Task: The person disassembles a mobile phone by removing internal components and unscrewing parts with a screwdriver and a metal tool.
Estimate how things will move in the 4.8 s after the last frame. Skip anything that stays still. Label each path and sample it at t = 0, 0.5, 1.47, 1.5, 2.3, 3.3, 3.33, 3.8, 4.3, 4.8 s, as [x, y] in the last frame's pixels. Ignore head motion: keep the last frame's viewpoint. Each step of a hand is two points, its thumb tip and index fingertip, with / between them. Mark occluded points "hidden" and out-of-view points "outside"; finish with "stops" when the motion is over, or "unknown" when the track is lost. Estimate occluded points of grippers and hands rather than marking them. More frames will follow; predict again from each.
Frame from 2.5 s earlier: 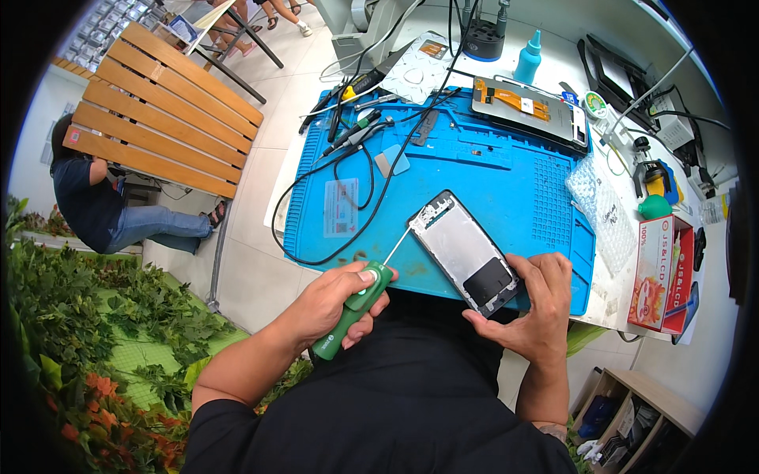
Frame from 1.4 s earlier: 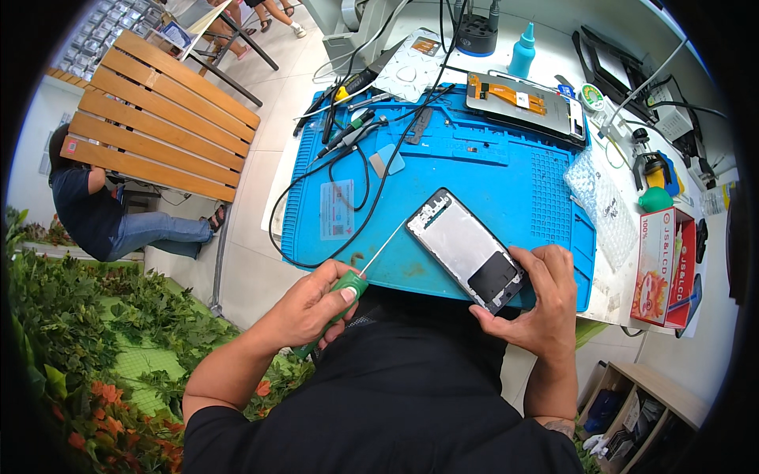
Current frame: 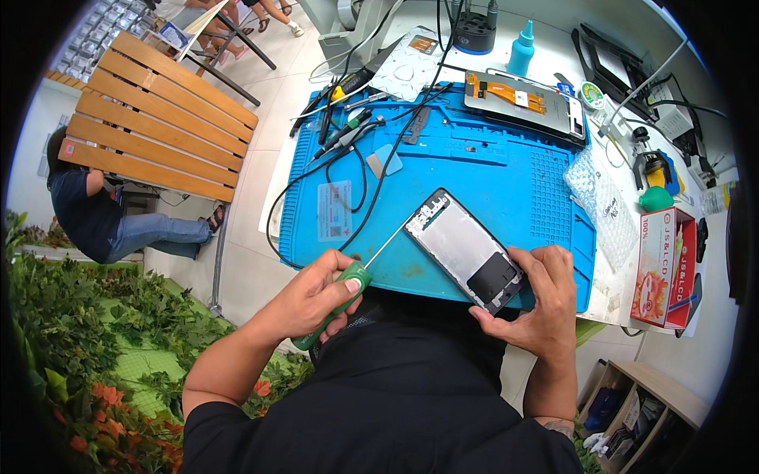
green electric screwdriver-style tool: [340, 296] [336, 299] [343, 193] [344, 191] [377, 176] [455, 229] [455, 230] [447, 245] [448, 247] [450, 256]
opened phone body with silver interior: [465, 252] [464, 253] [474, 242] stops
left hand: [355, 281]/[357, 276] [349, 286]/[349, 278] [361, 206]/[361, 180] [362, 205]/[363, 178] [388, 198]/[399, 171] [454, 251]/[471, 217] [453, 252]/[471, 219] [442, 267]/[459, 230] [442, 268]/[459, 231] [445, 275]/[459, 237]
right hand: [482, 308]/[515, 255] [482, 309]/[514, 256] [502, 294]/[526, 236] [502, 294]/[525, 236] [497, 293]/[531, 212] [496, 294]/[554, 211] [497, 294]/[553, 212] [498, 292]/[537, 239] [498, 292]/[540, 233] [497, 291]/[541, 231]

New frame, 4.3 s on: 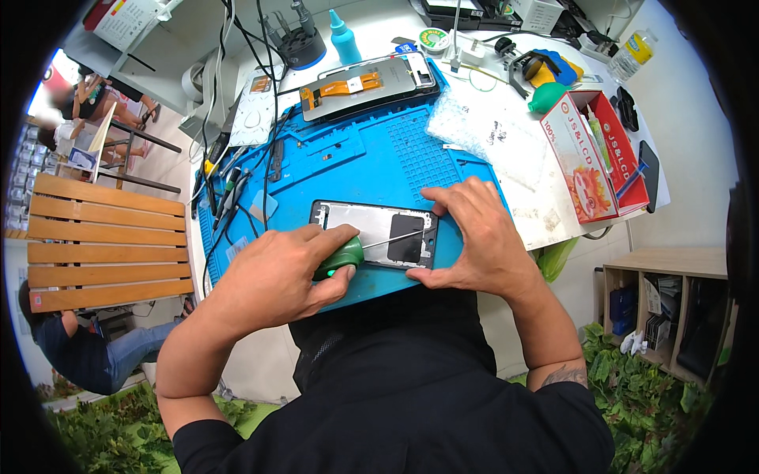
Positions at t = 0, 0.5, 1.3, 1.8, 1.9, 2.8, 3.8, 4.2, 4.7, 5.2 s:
green electric screwdriver-style tool: [343, 255] [347, 261] [367, 279] [367, 279] [368, 280] [364, 283] [367, 283] [372, 276] [361, 269] [369, 270]
left hand: [344, 276]/[348, 235] [350, 280]/[349, 240] [373, 301]/[360, 255] [372, 302]/[359, 257] [371, 302]/[359, 257] [371, 303]/[360, 256] [373, 302]/[363, 256] [375, 298]/[364, 252] [368, 288]/[355, 248] [371, 289]/[361, 246]
right hand: [418, 270]/[427, 197] [417, 270]/[427, 195] [416, 269]/[428, 193] [415, 269]/[430, 189] [413, 268]/[432, 191] [414, 272]/[445, 214] [414, 270]/[445, 214] [414, 270]/[445, 214] stops

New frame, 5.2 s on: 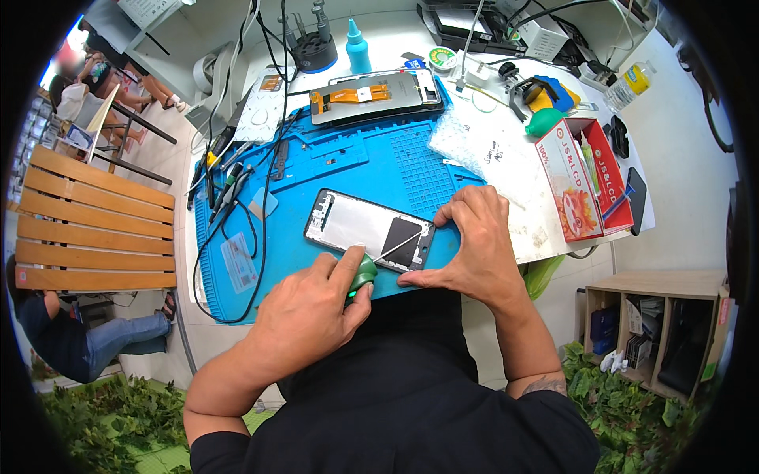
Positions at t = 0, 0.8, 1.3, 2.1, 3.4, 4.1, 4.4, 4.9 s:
green electric screwdriver-style tool: [363, 274] [361, 279] [366, 279] [365, 273] [342, 214] [288, 206] [313, 208] [330, 211]
left hand: [364, 292]/[356, 251] [364, 297]/[357, 253] [366, 298]/[360, 255] [365, 292]/[359, 250] [333, 232]/[352, 197] [289, 221]/[304, 189] [306, 224]/[320, 190] [319, 227]/[334, 194]

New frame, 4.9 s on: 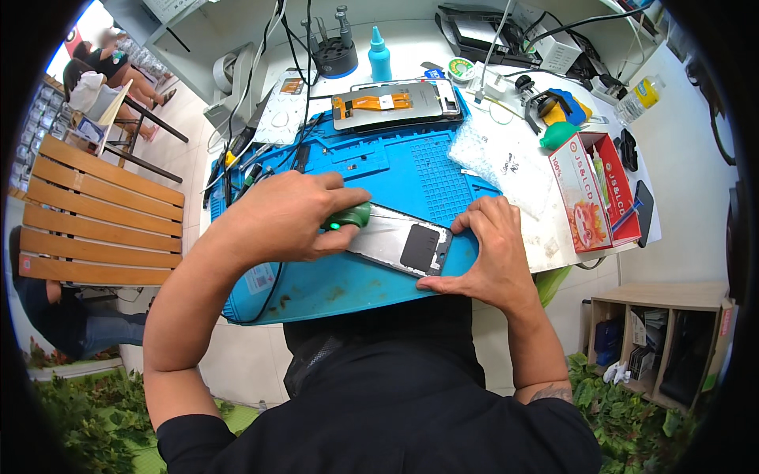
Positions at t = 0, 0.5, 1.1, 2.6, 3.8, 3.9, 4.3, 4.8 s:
green electric screwdriver-style tool: [350, 216] [358, 219] [267, 203] [330, 212] [288, 245] [290, 246] [297, 250] [288, 252]
opened phone body with silver interior: [388, 238] [389, 238] [389, 236] [392, 235] [387, 238] [385, 241] [374, 251] [374, 252]
left hand: [339, 232]/[354, 199] [347, 234]/[362, 202] [265, 221]/[275, 186] [323, 227]/[333, 198] [294, 259]/[279, 229] [294, 262]/[279, 232] stops
right hand: [424, 280]/[462, 234] [424, 279]/[463, 234] [427, 281]/[464, 234] [427, 280]/[464, 233] [418, 280]/[452, 238] [412, 286]/[450, 245] [389, 304]/[442, 269] [388, 304]/[441, 270]

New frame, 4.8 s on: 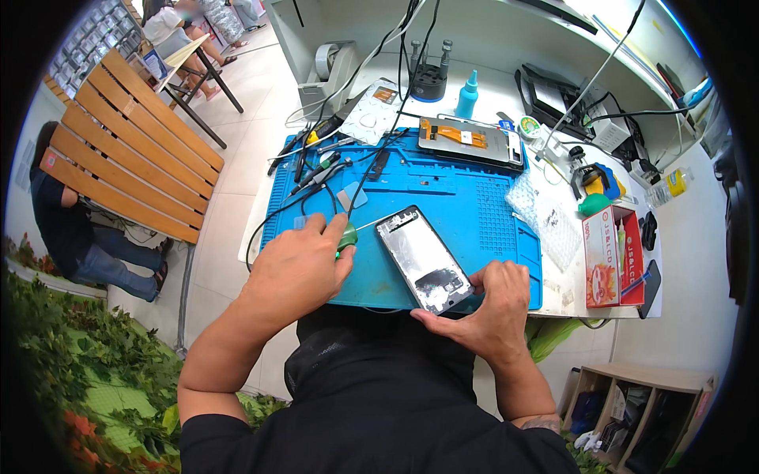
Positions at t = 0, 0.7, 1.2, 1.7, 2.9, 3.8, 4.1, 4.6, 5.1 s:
green electric screwdriver-style tool: [346, 238] [345, 218] [325, 247] [341, 242] stops
left hand: [350, 251]/[341, 222] [347, 232]/[346, 202] [324, 263]/[316, 233] [340, 258]/[328, 229] [339, 250]/[327, 225] [323, 260]/[309, 237] [321, 260]/[315, 228] [331, 256]/[319, 233] [330, 258]/[321, 232]

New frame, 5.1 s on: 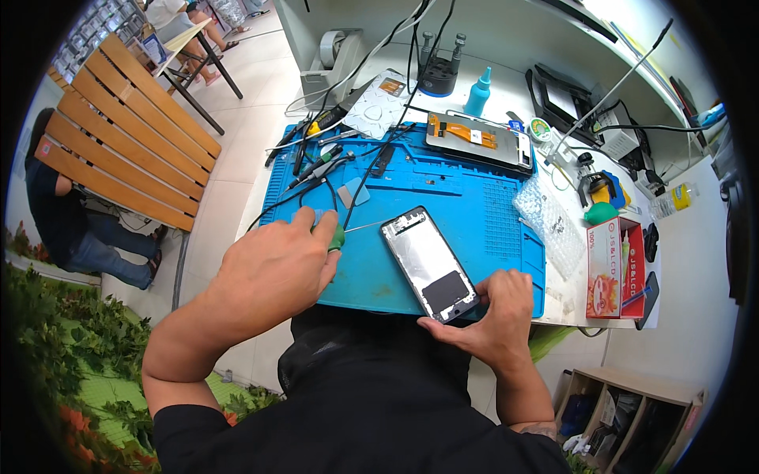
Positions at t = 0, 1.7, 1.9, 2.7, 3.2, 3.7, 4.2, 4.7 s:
green electric screwdriver-style tool: [336, 239] [321, 265] [321, 265] [339, 250] [338, 249] [325, 254] [333, 244] [356, 235]
left hand: [330, 258]/[321, 230] [331, 277]/[323, 244] [332, 275]/[323, 243] [343, 264]/[331, 232] [343, 263]/[332, 229] [330, 267]/[319, 235] [337, 256]/[327, 225] [361, 251]/[355, 219]

